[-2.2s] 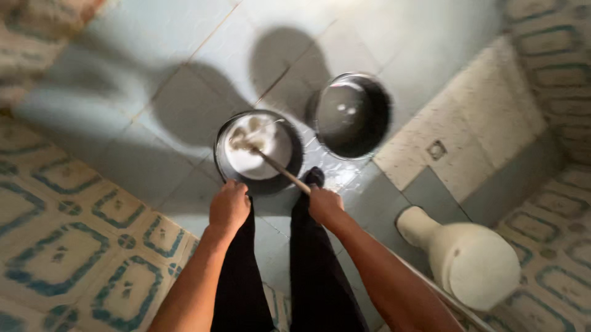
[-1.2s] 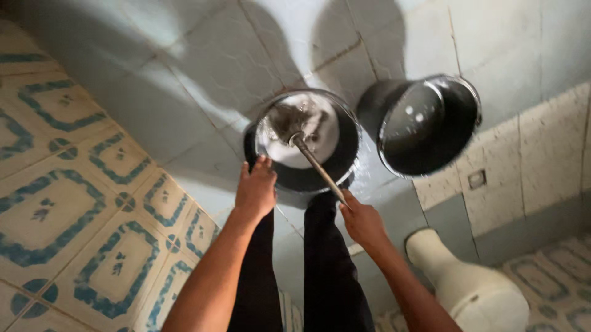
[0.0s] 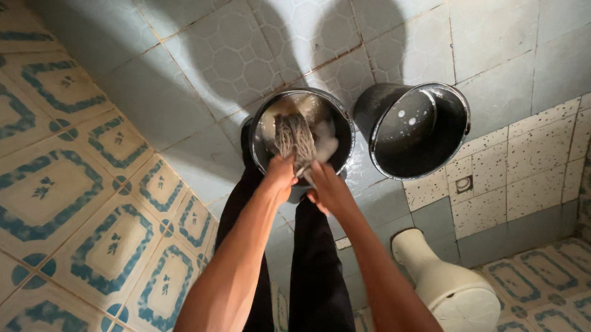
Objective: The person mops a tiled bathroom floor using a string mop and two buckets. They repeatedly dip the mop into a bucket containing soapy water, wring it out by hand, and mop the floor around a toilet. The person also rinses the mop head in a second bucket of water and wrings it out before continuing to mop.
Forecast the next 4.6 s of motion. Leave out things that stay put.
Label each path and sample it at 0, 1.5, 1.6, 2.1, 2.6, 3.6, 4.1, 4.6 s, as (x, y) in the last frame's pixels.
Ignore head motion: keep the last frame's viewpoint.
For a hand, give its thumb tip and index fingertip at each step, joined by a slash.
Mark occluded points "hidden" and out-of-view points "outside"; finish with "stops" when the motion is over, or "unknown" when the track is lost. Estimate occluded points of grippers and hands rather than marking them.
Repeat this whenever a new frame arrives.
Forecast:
string mop with metal handle: (298, 152) (312, 216) (311, 217) (349, 254) outside outside outside outside
left hand: (297, 154)/(300, 163) (304, 155)/(304, 154) (304, 153)/(303, 154) (297, 175)/(300, 175) (318, 214)/(312, 199) outside outside/(464, 329) outside
right hand: (315, 172)/(312, 176) (326, 229)/(333, 238) (327, 229)/(333, 237) (301, 196)/(311, 203) outside/(379, 330) outside outside outside

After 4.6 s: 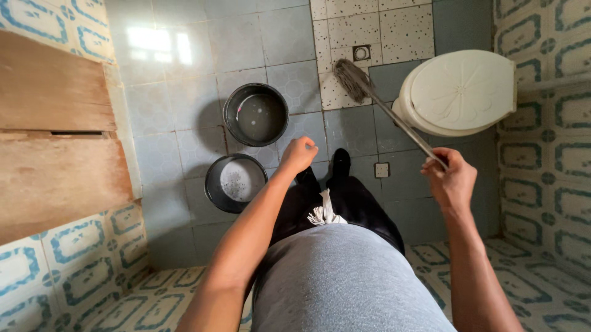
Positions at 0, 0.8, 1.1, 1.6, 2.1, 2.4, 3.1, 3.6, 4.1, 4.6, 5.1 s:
string mop with metal handle: (392, 114) (396, 52) (403, 109) (385, 62) (430, 123) (416, 147) (396, 126) (436, 113) (356, 108) (374, 132) (360, 82)
left hand: (316, 148)/(311, 145) (280, 159)/(275, 156) (298, 153)/(293, 151) (297, 152)/(290, 148) (314, 155)/(308, 153) (316, 155)/(310, 150) (306, 156)/(302, 153) (309, 152)/(305, 150) (272, 167)/(267, 165) (282, 167)/(278, 164) (271, 168)/(266, 167)
right hand: (430, 159)/(434, 151) (448, 48)/(440, 67) (457, 132)/(453, 150) (395, 93)/(389, 95) (480, 174)/(472, 173) (502, 207)/(496, 205) (437, 167)/(431, 167) (587, 144)/(556, 163) (364, 140)/(364, 146) (413, 180)/(410, 179) (375, 120)/(375, 125)

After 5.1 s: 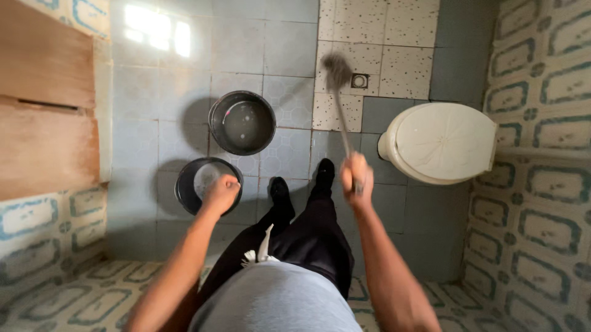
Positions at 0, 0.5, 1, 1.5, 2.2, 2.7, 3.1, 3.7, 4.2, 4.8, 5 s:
string mop with metal handle: (342, 122) (383, 110) (415, 132) (416, 131) (425, 179) (354, 163) (349, 110) (350, 106) (357, 119) (376, 135) (368, 133)
left hand: (239, 185)/(234, 184) (291, 162)/(287, 156) (299, 156)/(293, 150) (326, 153)/(320, 147) (333, 172)/(330, 161) (382, 210)/(378, 211) (368, 158)/(359, 160) (370, 150)/(363, 149) (382, 170)/(373, 170) (407, 174)/(399, 175) (382, 170)/(376, 169)
right hand: (349, 163)/(348, 167) (397, 169)/(393, 177) (472, 201)/(472, 205) (451, 177)/(449, 186) (519, 242)/(505, 257) (370, 220)/(368, 221) (346, 163)/(347, 166) (348, 151)/(350, 156) (361, 170)/(363, 175) (388, 179)/(391, 182) (370, 180)/(376, 181)

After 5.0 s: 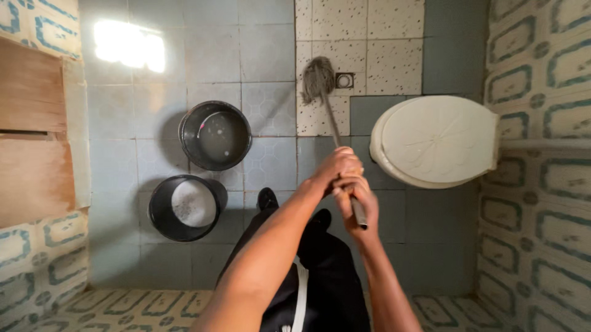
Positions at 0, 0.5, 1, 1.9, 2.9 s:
string mop with metal handle: (335, 134) (331, 138) (342, 9) (338, 108) (339, 81)
left hand: (360, 175)/(353, 174) (314, 194)/(323, 168) (229, 132)/(227, 121) (229, 82)/(231, 73) (247, 82)/(248, 74)
right hand: (335, 192)/(343, 193) (356, 210)/(352, 216) (354, 75)/(355, 90) (349, 194)/(357, 188) (375, 185)/(377, 165)

